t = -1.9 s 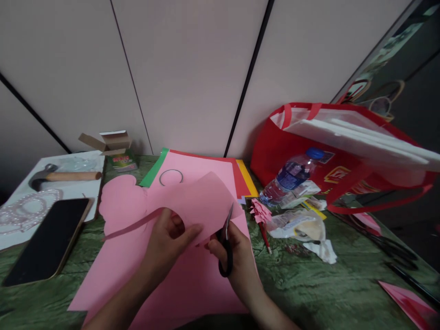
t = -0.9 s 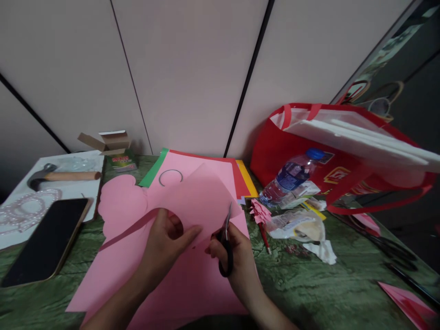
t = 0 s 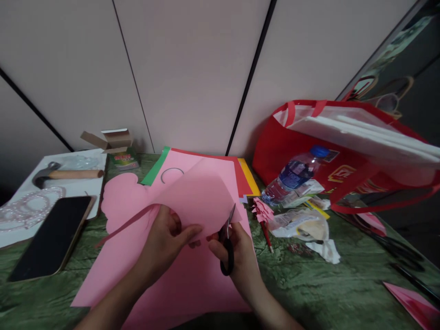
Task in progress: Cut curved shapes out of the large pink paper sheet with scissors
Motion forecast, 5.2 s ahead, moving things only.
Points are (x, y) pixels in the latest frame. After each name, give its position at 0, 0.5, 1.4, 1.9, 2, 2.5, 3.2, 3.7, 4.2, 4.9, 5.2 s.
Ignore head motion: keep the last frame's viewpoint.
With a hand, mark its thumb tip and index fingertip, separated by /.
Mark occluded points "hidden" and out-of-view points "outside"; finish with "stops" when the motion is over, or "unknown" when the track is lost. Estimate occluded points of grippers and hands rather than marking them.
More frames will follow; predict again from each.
left hand: (201, 224)/(181, 220) (200, 224)/(181, 218) (196, 223)/(178, 214) (195, 222)/(176, 212) (194, 222)/(175, 213) (190, 219)/(173, 208) (190, 221)/(169, 215) (189, 221)/(166, 215) (187, 221)/(169, 211) (187, 220)/(170, 205) (186, 219)/(171, 206)
right hand: (205, 240)/(217, 232) (207, 239)/(220, 236) (205, 242)/(218, 239) (205, 245)/(215, 236) (204, 245)/(215, 236) (202, 248)/(216, 230) (203, 247)/(217, 222) (203, 245)/(217, 223) (204, 246)/(217, 224) stops

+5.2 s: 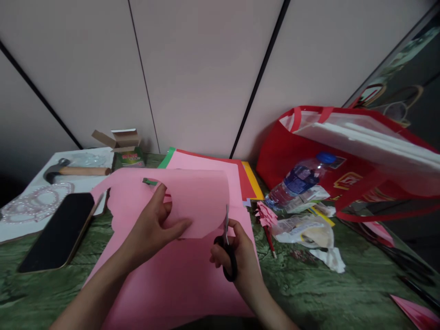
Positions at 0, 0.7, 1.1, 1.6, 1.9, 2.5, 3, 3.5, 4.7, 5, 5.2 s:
pink paper sheet with curved cut edges: (195, 201) (196, 203) (196, 203) (196, 202) (197, 201) (197, 201) (196, 206) (188, 215) (191, 207) stops
left hand: (193, 219)/(178, 205) (195, 225)/(182, 207) (194, 226)/(185, 200) (192, 221)/(177, 188) (190, 219)/(171, 180) (185, 219)/(171, 182) (207, 294)/(211, 239) (198, 223)/(199, 225) (200, 225)/(198, 211) (199, 224)/(199, 211) (199, 225)/(202, 217)
right hand: (208, 248)/(220, 227) (206, 248)/(221, 220) (206, 247)/(220, 221) (206, 248)/(219, 222) (207, 248)/(219, 223) (207, 248)/(217, 225) (211, 244)/(217, 232) (203, 252)/(213, 239) (205, 255)/(217, 234) stops

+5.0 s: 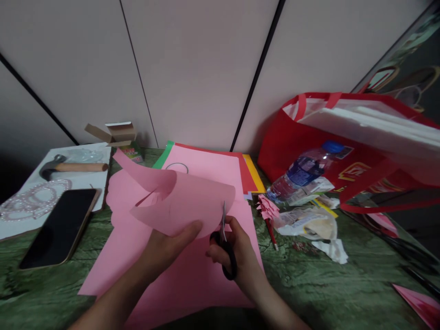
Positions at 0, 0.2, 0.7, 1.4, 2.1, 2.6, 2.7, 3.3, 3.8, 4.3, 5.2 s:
black-handled scissors: (224, 240) (224, 240) (224, 241) (219, 244) (220, 245) (221, 244) (221, 245) (221, 245) (221, 245) (221, 245) (215, 248)
pink paper sheet with curved cut edges: (189, 202) (189, 201) (189, 200) (182, 203) (190, 200) (190, 201) (190, 201) (189, 200) (189, 201) (189, 202) (203, 194)
left hand: (198, 219)/(198, 206) (197, 220)/(201, 211) (196, 218)/(198, 208) (200, 217)/(201, 216) (203, 221)/(205, 214) (203, 221)/(206, 214) (203, 222)/(207, 217) (202, 223)/(207, 224) (202, 223)/(204, 223) (199, 221)/(198, 219) (196, 210)/(201, 205)
right hand: (205, 250)/(218, 229) (205, 247)/(218, 229) (207, 247)/(218, 227) (200, 251)/(214, 227) (199, 254)/(215, 225) (200, 250)/(215, 225) (199, 250)/(215, 225) (200, 251)/(217, 225) (199, 248)/(216, 223) (202, 248)/(215, 222) (195, 255)/(206, 244)

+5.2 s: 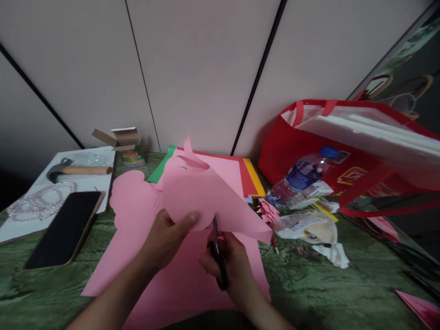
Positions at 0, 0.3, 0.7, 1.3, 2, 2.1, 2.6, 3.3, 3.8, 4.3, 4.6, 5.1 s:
black-handled scissors: (217, 250) (211, 253) (217, 247) (222, 241) stops
pink paper sheet with curved cut edges: (205, 196) (205, 200) (208, 201) (214, 200) stops
left hand: (198, 212)/(202, 207) (199, 212)/(201, 214) (205, 214)/(210, 223) (208, 220)/(213, 220) (207, 221)/(211, 213) (207, 220)/(210, 211) (206, 220)/(209, 214) (207, 221)/(211, 227) (207, 221)/(210, 225) (207, 222)/(209, 219) (208, 221)/(211, 232) (206, 220)/(206, 231)
right hand: (197, 257)/(207, 246) (196, 257)/(197, 252) (203, 248)/(201, 236) (207, 241)/(208, 242) (203, 246)/(214, 247) (202, 246)/(215, 247) (205, 244)/(212, 246) stops

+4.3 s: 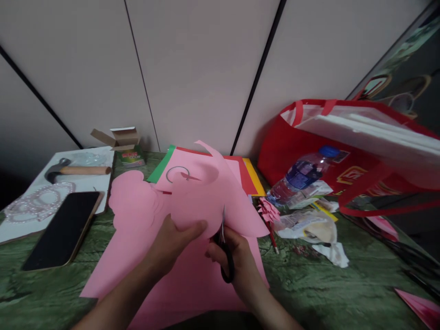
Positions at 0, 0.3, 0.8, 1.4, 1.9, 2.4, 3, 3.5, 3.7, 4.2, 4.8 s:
black-handled scissors: (223, 242) (224, 242) (224, 242) (224, 243) (224, 243) (224, 243) (222, 241) (217, 248) (209, 243) (207, 237) (221, 231)
pink paper sheet with curved cut edges: (213, 195) (213, 196) (213, 197) (212, 199) (212, 199) (212, 199) (210, 192) (200, 195) (197, 195) (205, 193) (217, 194)
left hand: (207, 221)/(209, 218) (208, 220)/(211, 231) (206, 219)/(207, 230) (203, 218)/(204, 227) (203, 218)/(204, 225) (203, 217)/(205, 223) (201, 216)/(191, 241) (191, 216)/(185, 232) (187, 213)/(182, 229) (186, 208)/(185, 215) (198, 214)/(199, 217)
right hand: (206, 244)/(211, 248) (206, 244)/(210, 242) (207, 245)/(210, 245) (207, 246)/(212, 248) (207, 248)/(212, 250) (207, 248)/(212, 251) (207, 247)/(208, 232) (199, 252)/(201, 239) (189, 249)/(196, 224) (188, 243)/(191, 232) (204, 238)/(208, 233)

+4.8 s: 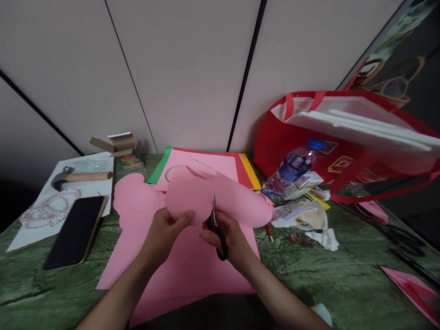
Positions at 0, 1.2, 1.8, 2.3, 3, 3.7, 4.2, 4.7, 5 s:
left hand: (194, 212)/(196, 215) (197, 211)/(200, 217) (196, 212)/(198, 218) (196, 213)/(197, 219) (193, 212)/(192, 219) (192, 211)/(190, 232) (193, 214)/(190, 231) (190, 211)/(185, 221) (188, 212)/(183, 218)
right hand: (200, 233)/(204, 229) (202, 235)/(207, 230) (203, 233)/(208, 231) (203, 232)/(208, 232) (202, 233)/(209, 237) (199, 238)/(204, 236) (198, 240)/(204, 237) (200, 239)/(206, 240) (200, 239)/(206, 241)

